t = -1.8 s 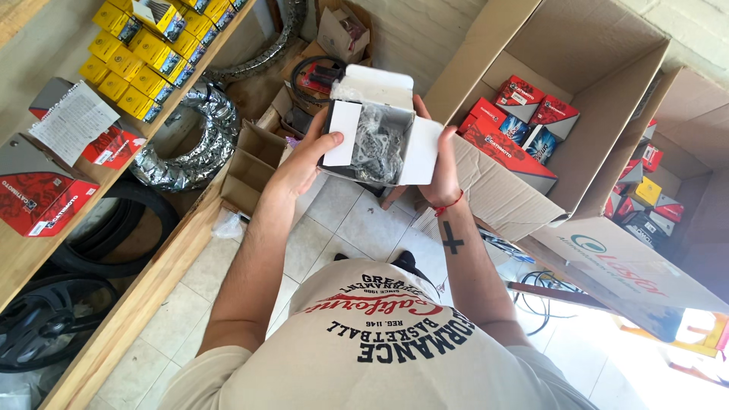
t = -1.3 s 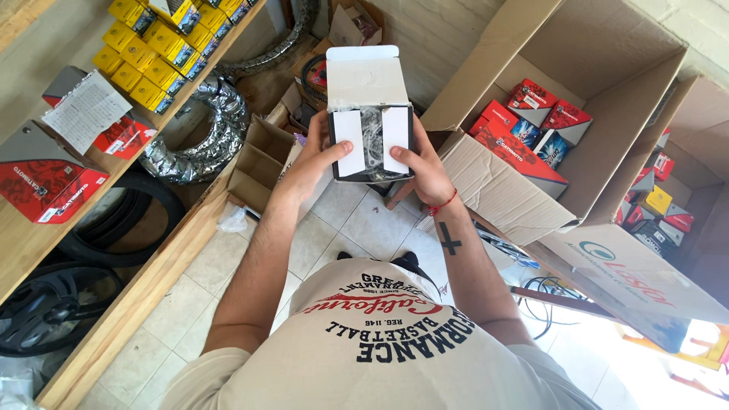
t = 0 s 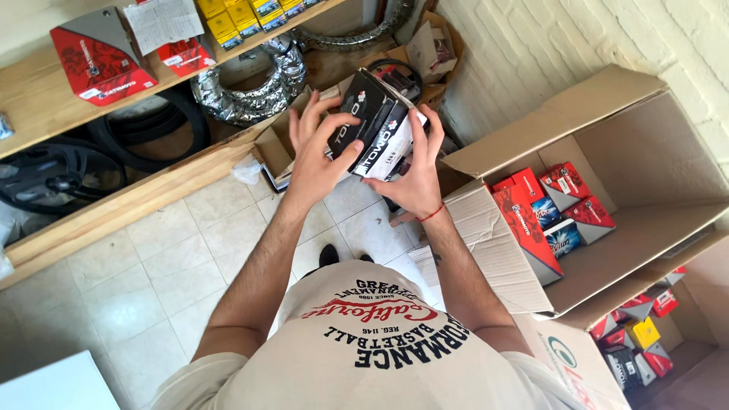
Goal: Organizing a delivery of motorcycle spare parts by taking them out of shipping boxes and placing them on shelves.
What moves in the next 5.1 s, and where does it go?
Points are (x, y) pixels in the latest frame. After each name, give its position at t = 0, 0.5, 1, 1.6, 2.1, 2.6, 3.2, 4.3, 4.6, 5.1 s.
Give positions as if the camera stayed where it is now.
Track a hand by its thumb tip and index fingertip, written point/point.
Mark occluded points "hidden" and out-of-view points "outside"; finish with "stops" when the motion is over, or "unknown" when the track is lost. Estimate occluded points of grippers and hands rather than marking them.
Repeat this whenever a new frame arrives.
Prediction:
black and white TOWO box: (374, 125) (370, 129) (348, 129) (293, 167) (164, 180) (55, 217) outside outside outside outside
left hand: (366, 148)/(364, 116) (389, 162)/(380, 118) (345, 164)/(329, 129) (241, 175)/(245, 149) (164, 230)/(48, 182) (24, 282)/outside outside outside outside outside
right hand: (358, 179)/(412, 105) (360, 181)/(406, 111) (343, 190)/(392, 119) (300, 220)/(322, 111) (163, 229)/(174, 137) (69, 261)/(22, 164) outside outside outside outside

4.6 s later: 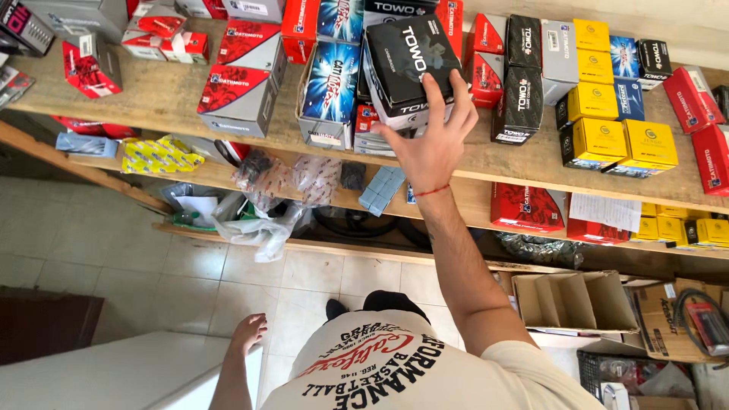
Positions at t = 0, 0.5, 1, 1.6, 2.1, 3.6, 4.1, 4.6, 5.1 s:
black and white TOWO box: (412, 68) (401, 69) (403, 59) (405, 55) (409, 55) hidden hidden hidden hidden
left hand: (267, 313)/(269, 312) (301, 274)/(304, 276) (300, 257)/(301, 257) (286, 248)/(287, 248) (284, 260)/(285, 261) (459, 353)/(453, 346) (601, 409)/(590, 399) outside outside
right hand: (372, 119)/(426, 77) (384, 111)/(423, 63) (389, 98)/(428, 52) (385, 94)/(444, 42) (347, 201)/(340, 195) outside outside outside outside

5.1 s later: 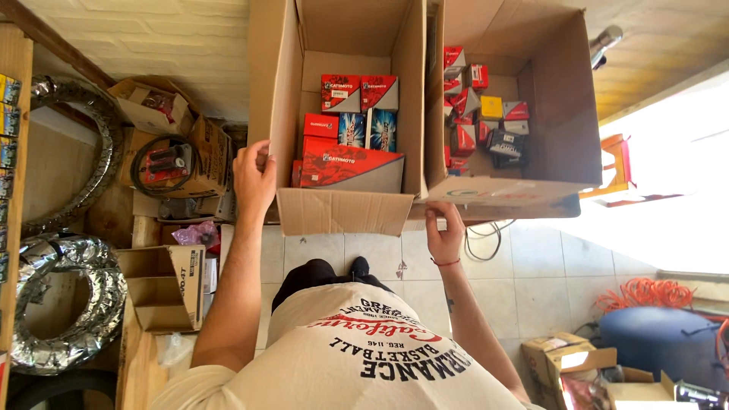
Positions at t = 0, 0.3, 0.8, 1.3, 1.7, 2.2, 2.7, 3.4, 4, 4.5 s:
small red and grey Catimoto box: (341, 93) (341, 93) (341, 93) (341, 93) (341, 93) (341, 93) (341, 93) (344, 93) (346, 41) (363, 35)
left hand: (274, 158)/(268, 143) (273, 146)/(268, 139) (288, 108)/(289, 107) (361, 103)/(363, 99) (381, 134)/(373, 118) (387, 139)/(370, 137) (346, 115)/(341, 107) (336, 120)/(348, 75) (356, 72)/(331, 25) (356, 27)/(363, 47)
right hand: (432, 210)/(429, 202) (419, 163)/(416, 155) (404, 143)/(407, 132) (411, 130)/(417, 113) (416, 122)/(426, 102) (424, 113)/(428, 101) (429, 111)/(430, 100) (430, 108)/(428, 100) (429, 107)/(426, 102) (403, 103)/(405, 84)

